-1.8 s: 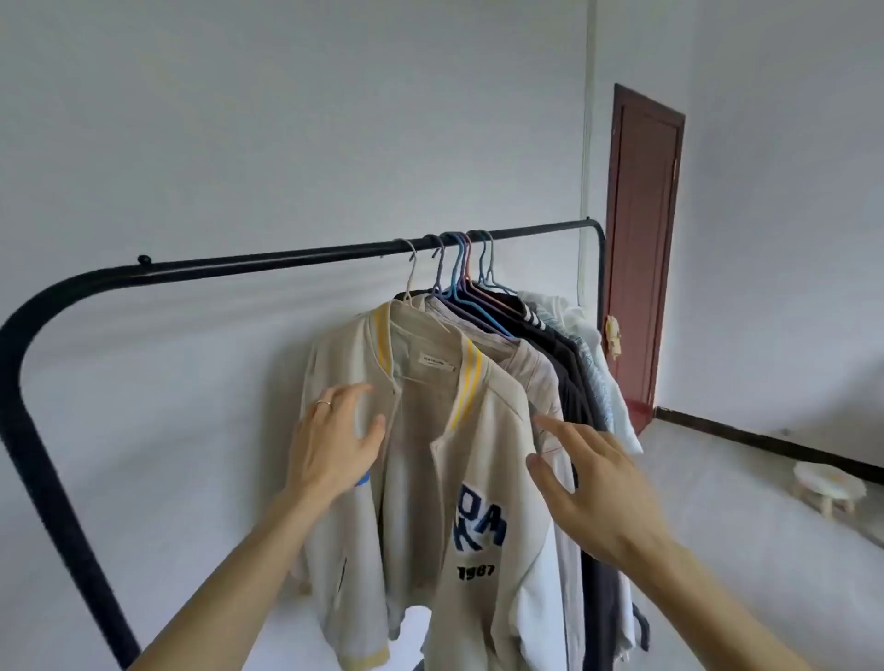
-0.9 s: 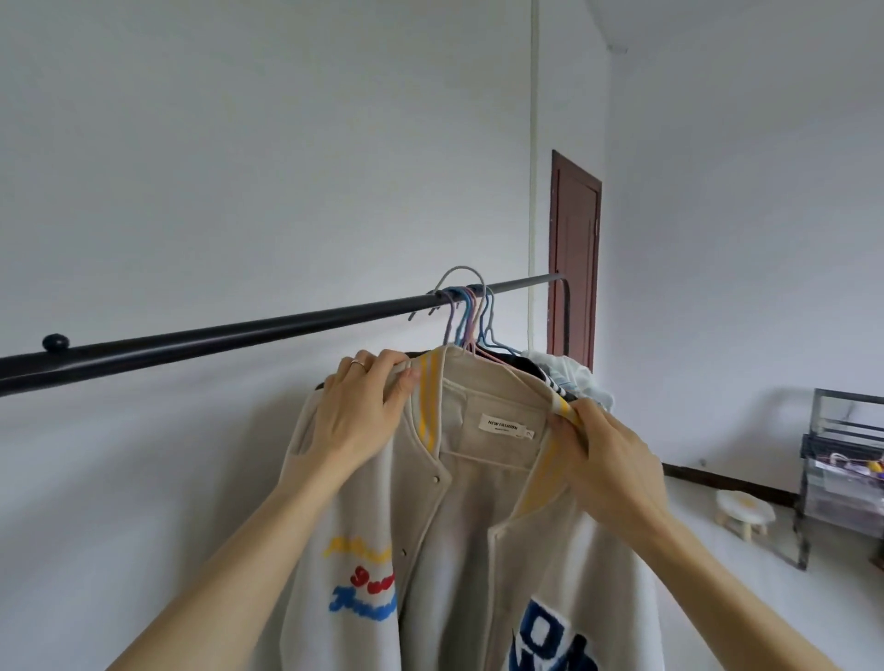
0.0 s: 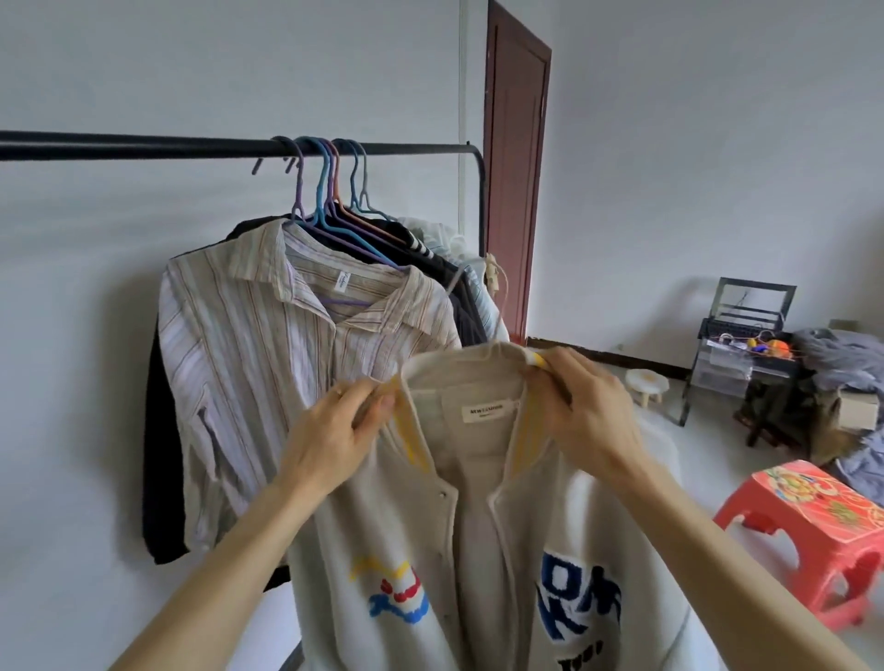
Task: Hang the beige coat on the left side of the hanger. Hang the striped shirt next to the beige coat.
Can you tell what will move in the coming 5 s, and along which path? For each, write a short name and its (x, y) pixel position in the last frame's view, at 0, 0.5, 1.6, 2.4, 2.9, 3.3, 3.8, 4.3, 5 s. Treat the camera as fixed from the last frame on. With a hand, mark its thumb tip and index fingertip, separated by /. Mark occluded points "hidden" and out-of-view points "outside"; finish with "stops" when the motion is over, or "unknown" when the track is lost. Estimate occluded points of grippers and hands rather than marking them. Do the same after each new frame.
beige jacket with yellow-striped collar on a hanger: (483, 533) (496, 589) (501, 562) (436, 606) (114, 603) outside outside (433, 614) (433, 614)
beige striped shirt on a purple hanger: (297, 360) (297, 360) (297, 360) (297, 360) (297, 360) (297, 360) (297, 360) (297, 360) (327, 379)
left hand: (394, 397)/(381, 401) (500, 441)/(497, 433) (468, 393)/(466, 388) (337, 461)/(328, 455) outside outside outside (166, 217)/(147, 127) (165, 229)/(111, 126)
right hand: (530, 368)/(537, 383) (551, 462)/(550, 470) (582, 408)/(586, 427) (459, 455)/(513, 481) (158, 370)/(227, 410) outside outside (387, 276)/(412, 244) (381, 233)/(392, 258)

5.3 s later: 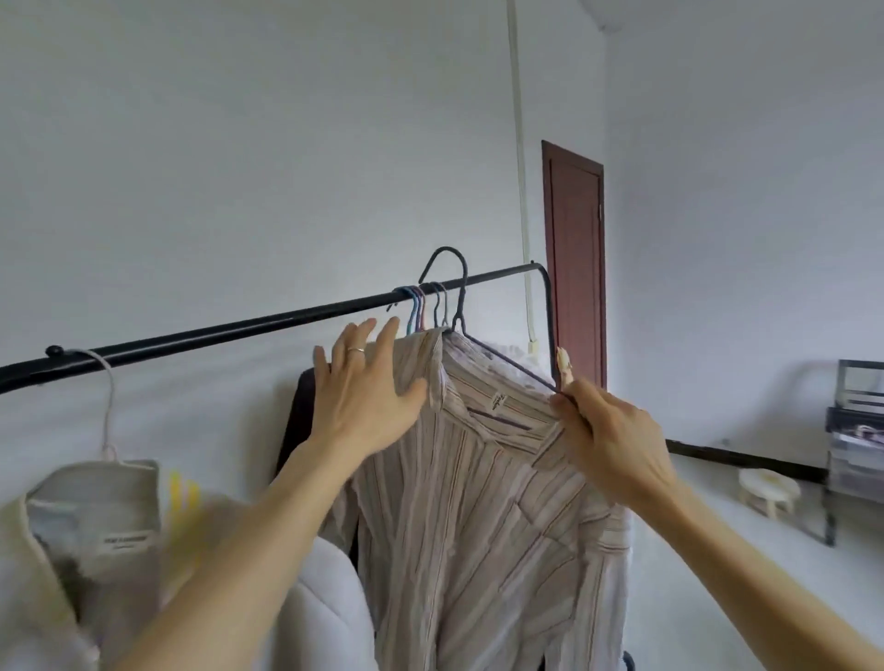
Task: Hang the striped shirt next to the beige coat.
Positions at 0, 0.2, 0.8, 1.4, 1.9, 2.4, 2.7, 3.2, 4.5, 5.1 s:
beige striped shirt on a purple hanger: (477, 519) (574, 601) outside outside outside outside outside outside outside (488, 606)
left hand: (423, 369)/(389, 308) (529, 408)/(508, 400) (706, 579)/(667, 568) (734, 570)/(724, 574) (674, 523)/(673, 524) (700, 550)/(693, 541) (669, 555)/(659, 549) (641, 530)/(632, 503) (537, 517)/(526, 511) (305, 457)/(285, 426)
right hand: (559, 396)/(568, 412) (658, 484)/(670, 490) (804, 591)/(791, 589) (794, 578)/(805, 600) (803, 593)/(794, 573) (754, 571)/(741, 590) (758, 567)/(740, 552) (768, 560)/(764, 576) (682, 568)/(700, 599) (464, 488)/(468, 514)

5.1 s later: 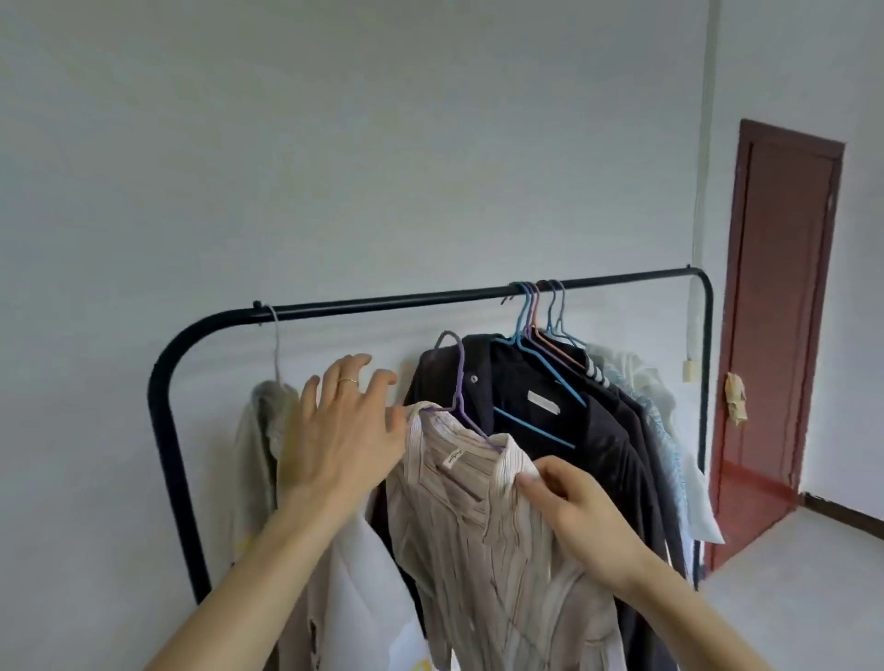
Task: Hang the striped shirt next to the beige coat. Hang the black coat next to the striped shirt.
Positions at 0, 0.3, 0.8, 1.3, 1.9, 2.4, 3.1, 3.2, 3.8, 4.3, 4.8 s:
beige striped shirt on a purple hanger: (490, 560) (410, 506) (370, 514) (383, 528) (389, 529) (390, 530) (550, 626) stops
black coat on a blue hanger: (566, 450) (566, 450) (566, 450) (566, 450) (566, 450) (566, 450) (566, 450) (566, 450) (455, 383) (837, 591) outside
left hand: (394, 410)/(385, 383) (285, 394)/(263, 329) (277, 338)/(260, 298) (279, 338)/(266, 302) (281, 338)/(263, 304) (283, 339)/(261, 306) (373, 308)/(372, 277) (399, 316)/(398, 282) (405, 324)/(404, 283) (691, 413)/(666, 392) outside
right hand: (518, 471)/(520, 496) (420, 405)/(421, 419) (342, 428)/(348, 436) (387, 416)/(385, 425) (400, 412)/(398, 423) (387, 426)/(395, 420) (522, 387)/(552, 361) (543, 398)/(574, 372) (558, 373)/(564, 395) (813, 517)/(834, 552) outside

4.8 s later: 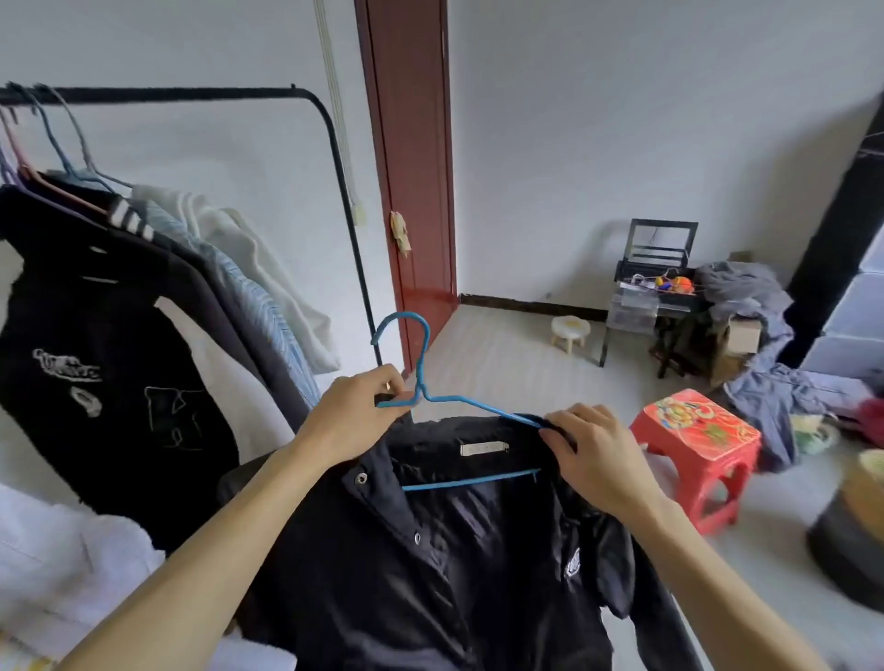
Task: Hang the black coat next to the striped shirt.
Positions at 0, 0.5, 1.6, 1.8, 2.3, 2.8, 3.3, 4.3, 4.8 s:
black coat on a blue hanger: (456, 560) (421, 539) (412, 511) (414, 511) (417, 508) (420, 504) (435, 506) (364, 512) (189, 444)
left hand: (418, 396)/(400, 407) (434, 425)/(424, 429) (409, 361)/(418, 359) (422, 345)/(413, 356) (419, 338)/(408, 354) (448, 329)/(443, 334) (404, 360)/(384, 366) (240, 379)/(224, 391) outside
right hand: (545, 432)/(542, 426) (513, 387)/(502, 386) (464, 359)/(477, 397) (471, 358)/(480, 386) (510, 364)/(522, 389) (480, 357)/(502, 384) (498, 351)/(513, 373) (418, 365)/(445, 389) (172, 289)/(199, 334)

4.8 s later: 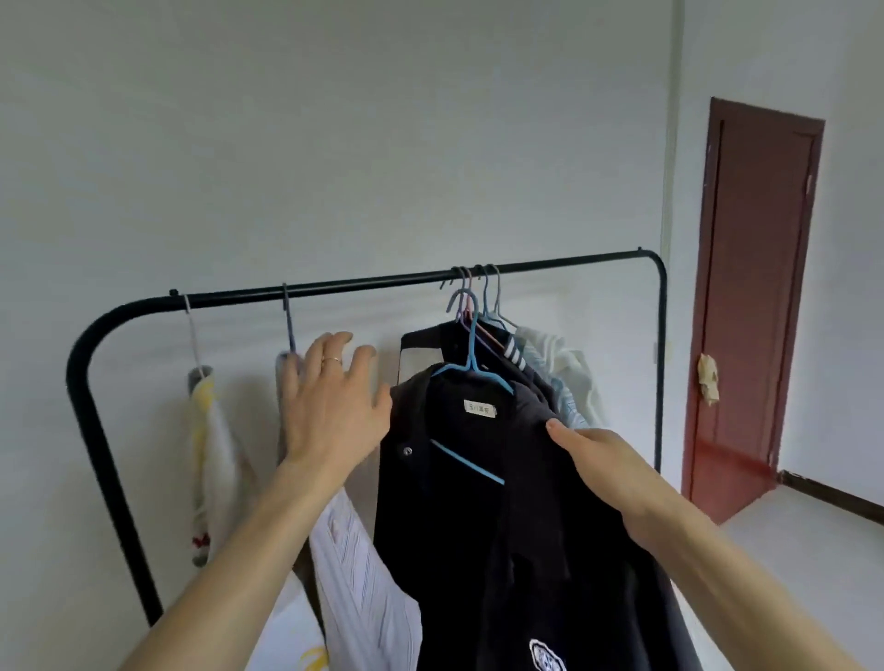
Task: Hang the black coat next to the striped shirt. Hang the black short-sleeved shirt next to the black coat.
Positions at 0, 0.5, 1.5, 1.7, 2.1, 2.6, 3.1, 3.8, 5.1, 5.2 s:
beige striped shirt on a purple hanger: (352, 567) (267, 486) (227, 409) stops
black coat on a blue hanger: (504, 540) (319, 474) (500, 552) stops
black varsity top with white sleeves on a purple hanger: (428, 353) (428, 353) (428, 353) (405, 377) (399, 336) (651, 511) outside outside outside outside
left hand: (379, 391)/(363, 357) (275, 396)/(260, 349) (364, 313)/(363, 260) (360, 312)/(345, 264) (379, 314)/(361, 265) (587, 427)/(554, 427) (674, 552)/(666, 540) (727, 570)/(711, 568) (665, 550)/(668, 541) (644, 554)/(648, 550)
right hand: (549, 422)/(547, 457) (322, 404)/(335, 424) (507, 383)/(518, 370) (499, 381)/(518, 377) (512, 342)/(524, 369) (736, 511)/(761, 544) (781, 589)/(772, 593) (845, 646)/(833, 635) (822, 635)/(819, 652) (837, 638)/(831, 651)

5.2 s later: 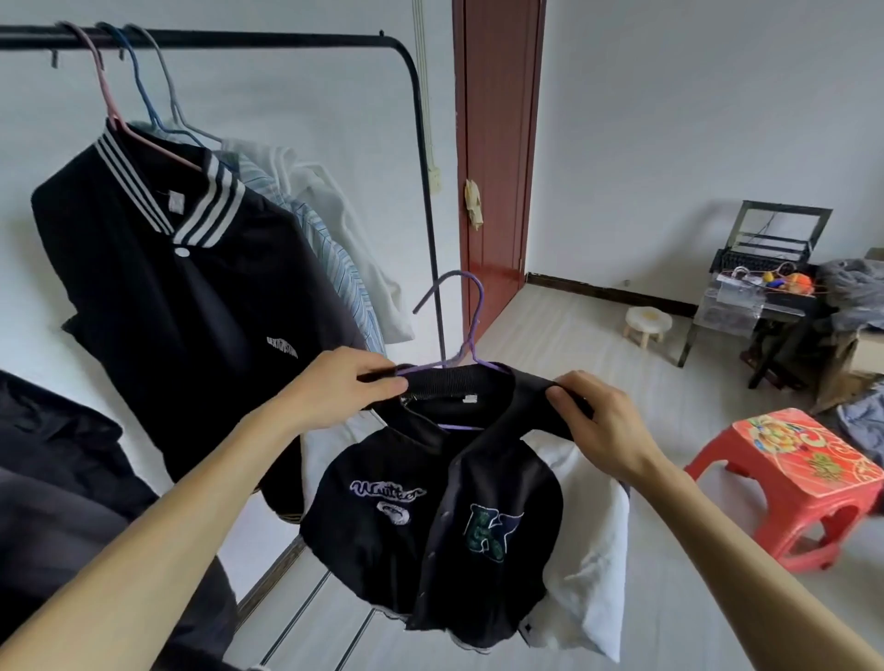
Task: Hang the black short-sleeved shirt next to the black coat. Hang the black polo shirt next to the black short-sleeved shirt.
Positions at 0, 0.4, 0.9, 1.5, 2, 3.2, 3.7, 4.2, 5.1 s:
black coat on a blue hanger: (69, 498) (69, 498) (69, 498) (69, 498) outside outside outside outside hidden
black varsity top with white sleeves on a purple hanger: (449, 498) (438, 503) (456, 490) (387, 473) (106, 382) outside stops
black polo shirt with striped collar on a pink hanger: (193, 325) (193, 325) (193, 325) (193, 325) (193, 325) (193, 325) (120, 282) (243, 312) (468, 499)
left hand: (408, 382)/(413, 376) (464, 349)/(463, 366) (472, 312)/(472, 323) (327, 268)/(331, 277) outside outside outside (191, 141)/(178, 103) (419, 358)/(404, 335)
right hand: (553, 391)/(549, 402) (528, 391)/(524, 403) (519, 365)/(513, 366) (394, 347)/(428, 378) (74, 241)/(155, 287) (198, 181)/(213, 138) (158, 149)/(195, 182) (362, 202)/(405, 245) (483, 338)/(505, 353)

